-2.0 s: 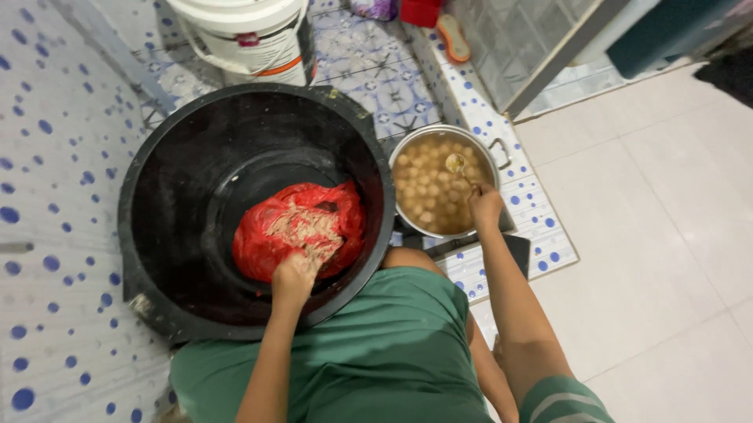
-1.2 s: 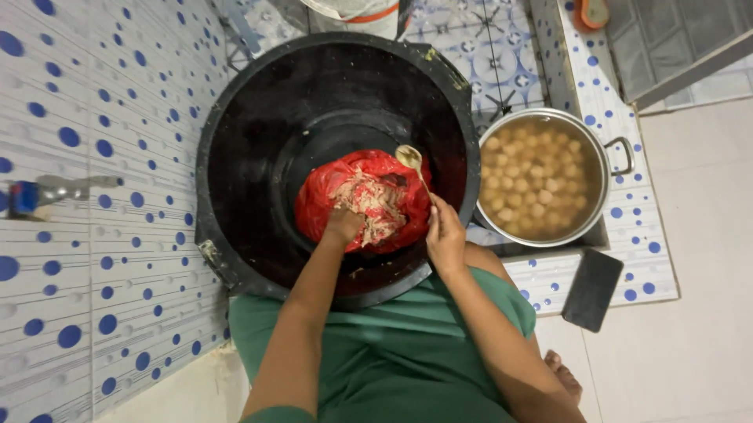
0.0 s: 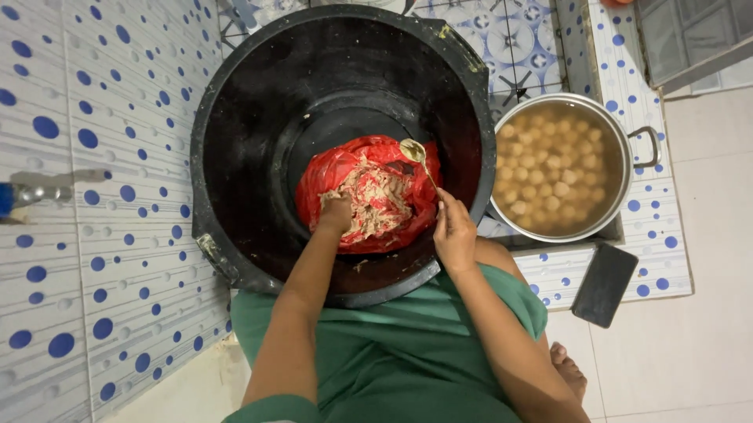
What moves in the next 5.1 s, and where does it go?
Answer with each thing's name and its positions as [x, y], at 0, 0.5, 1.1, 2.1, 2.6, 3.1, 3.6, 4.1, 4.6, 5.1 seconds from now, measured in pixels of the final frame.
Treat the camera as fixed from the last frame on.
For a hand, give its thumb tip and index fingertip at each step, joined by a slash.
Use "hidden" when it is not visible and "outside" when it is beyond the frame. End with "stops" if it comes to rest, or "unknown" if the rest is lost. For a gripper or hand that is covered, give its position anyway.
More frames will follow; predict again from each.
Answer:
left hand: [347, 211]/[346, 195] [364, 207]/[354, 183] [351, 201]/[355, 184] [368, 218]/[377, 194] [386, 215]/[385, 199] [369, 208]/[371, 188] [370, 208]/[376, 188] [364, 182]/[348, 156] [369, 201]/[345, 192] [338, 185]/[325, 178]

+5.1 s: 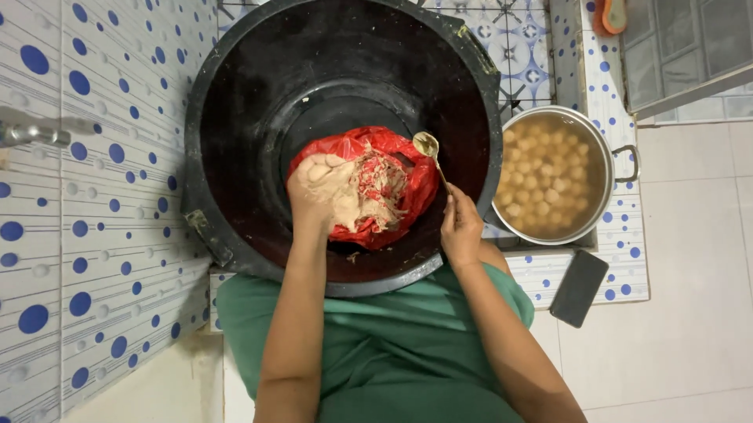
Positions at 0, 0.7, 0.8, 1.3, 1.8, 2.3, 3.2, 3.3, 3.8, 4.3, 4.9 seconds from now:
gold metal spoon: [438, 165] [440, 165] [434, 167] [428, 175] [396, 178] [403, 174] [411, 210] [441, 203] [612, 182] [618, 190] [461, 168]
beige meatball: hidden hidden hidden hidden [358, 180] [365, 181] [391, 191] [423, 182] [606, 161] hidden hidden
left hand: [351, 166]/[337, 159] [344, 157]/[330, 151] [349, 162]/[333, 158] [375, 166]/[370, 172] [390, 178]/[376, 182] [397, 181]/[385, 171] [387, 197]/[384, 183] [391, 189]/[387, 188] [398, 187]/[393, 185] [362, 202]/[363, 191] [374, 171]/[386, 172]
right hand: [453, 196]/[448, 184] [459, 195]/[452, 184] [455, 197]/[447, 187] [453, 207]/[444, 198] [428, 206]/[415, 194] [435, 205]/[424, 192] [442, 233]/[431, 226] [468, 229]/[461, 221] [616, 203]/[614, 195] [621, 217]/[622, 208] [480, 200]/[475, 189]

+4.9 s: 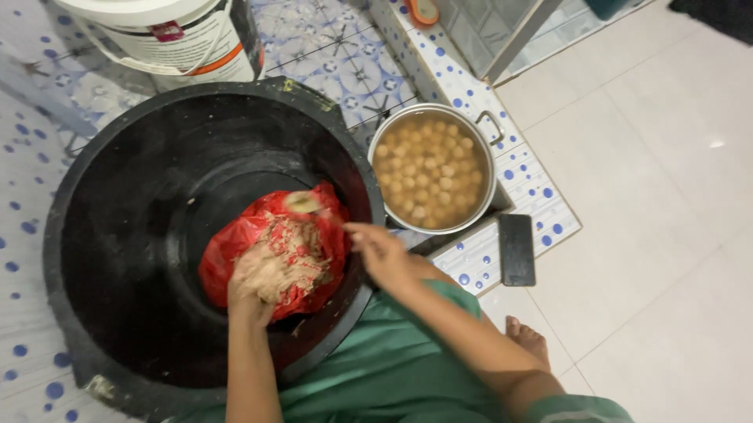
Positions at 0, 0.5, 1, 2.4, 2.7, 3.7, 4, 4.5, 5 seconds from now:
gold metal spoon: [322, 215] [298, 229] [295, 229] [271, 259] [259, 281] [464, 222] [420, 233] [307, 295] [301, 250]
left hand: [252, 252]/[264, 248] [262, 252]/[265, 259] [275, 258]/[261, 272] [284, 280]/[268, 266] [283, 263]/[275, 275] [281, 270]/[282, 274] [279, 269]/[270, 280] [279, 265]/[269, 258] [229, 260]/[217, 268]
right hand: [356, 235]/[346, 227] [329, 247]/[317, 238] [326, 248]/[312, 240] [314, 280]/[296, 271] [304, 299]/[284, 293] [485, 249]/[480, 241] [449, 258]/[439, 249] [338, 300]/[329, 298] [331, 261]/[318, 256]

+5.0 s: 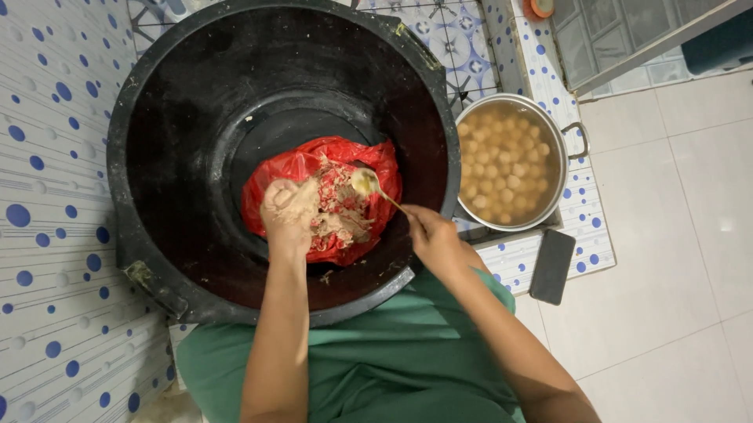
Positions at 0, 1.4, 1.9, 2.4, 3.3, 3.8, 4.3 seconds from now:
gold metal spoon: [384, 196] [376, 185] [375, 186] [375, 185] [360, 224] [443, 225] [556, 191]
beige meatball: hidden [334, 215] [336, 217] [336, 216] [336, 214] [424, 205] hidden
left hand: [310, 184]/[296, 188] [362, 214]/[349, 216] [365, 216]/[355, 210] [349, 200]/[345, 207] [360, 211]/[348, 222] [349, 229]/[346, 224] [343, 227]/[341, 228]
right hand: [410, 216]/[398, 208] [400, 209]/[390, 199] [399, 210]/[390, 200] [400, 209]/[392, 199] [399, 257]/[381, 244] [475, 251]/[472, 265] [567, 220]/[568, 210]

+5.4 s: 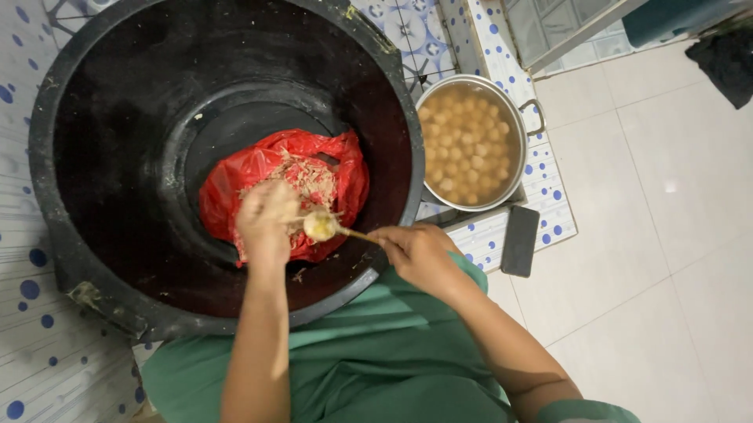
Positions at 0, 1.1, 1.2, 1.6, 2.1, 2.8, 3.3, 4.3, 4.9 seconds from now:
gold metal spoon: [346, 231] [356, 185] [355, 184] [354, 189] [353, 193] [360, 189] [375, 279] [460, 172] [476, 143]
beige meatball: hidden [275, 231] [280, 236] hidden hidden hidden [323, 281] [441, 149] hidden
left hand: [281, 185]/[276, 181] [310, 222]/[296, 227] [312, 226]/[297, 242] [336, 247]/[319, 240] [313, 252]/[330, 267] [308, 255]/[322, 275] [362, 276]/[341, 279] [332, 254]/[325, 245] [348, 236]/[330, 256]
right hand: [380, 241]/[371, 237] [378, 212]/[371, 201] [378, 212]/[371, 201] [374, 216]/[366, 204] [375, 212]/[367, 202] [384, 208]/[374, 201] [430, 305]/[412, 297] [479, 186]/[473, 197] [490, 174]/[485, 167]

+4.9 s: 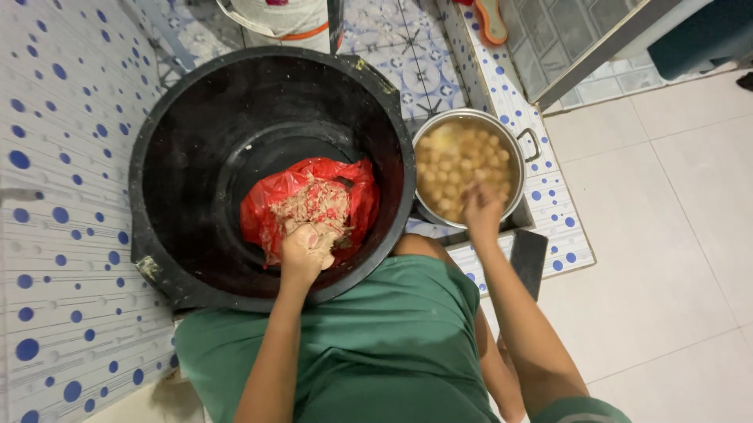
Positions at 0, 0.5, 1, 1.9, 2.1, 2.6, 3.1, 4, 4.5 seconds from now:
gold metal spoon: [459, 163] [365, 286] [357, 276] [340, 211] [339, 213] [340, 214] [351, 212] [338, 278] [427, 215]
beige meatball: hidden hidden hidden hidden [291, 254] hidden hidden [308, 255] [405, 198]
left hand: [333, 234]/[315, 247] [346, 263]/[359, 255] [272, 246]/[271, 258] [324, 238]/[316, 243] [326, 243]/[314, 261] [336, 251]/[321, 246] [313, 244]/[318, 238] [339, 256]/[330, 251] [330, 261]/[324, 256]
right hand: [472, 191]/[468, 185] [389, 282]/[379, 283] [386, 290]/[373, 282] [364, 236]/[355, 223] [362, 237]/[354, 226] [364, 236]/[356, 224] [374, 230]/[365, 222] [370, 299]/[354, 286] [453, 232]/[446, 244]

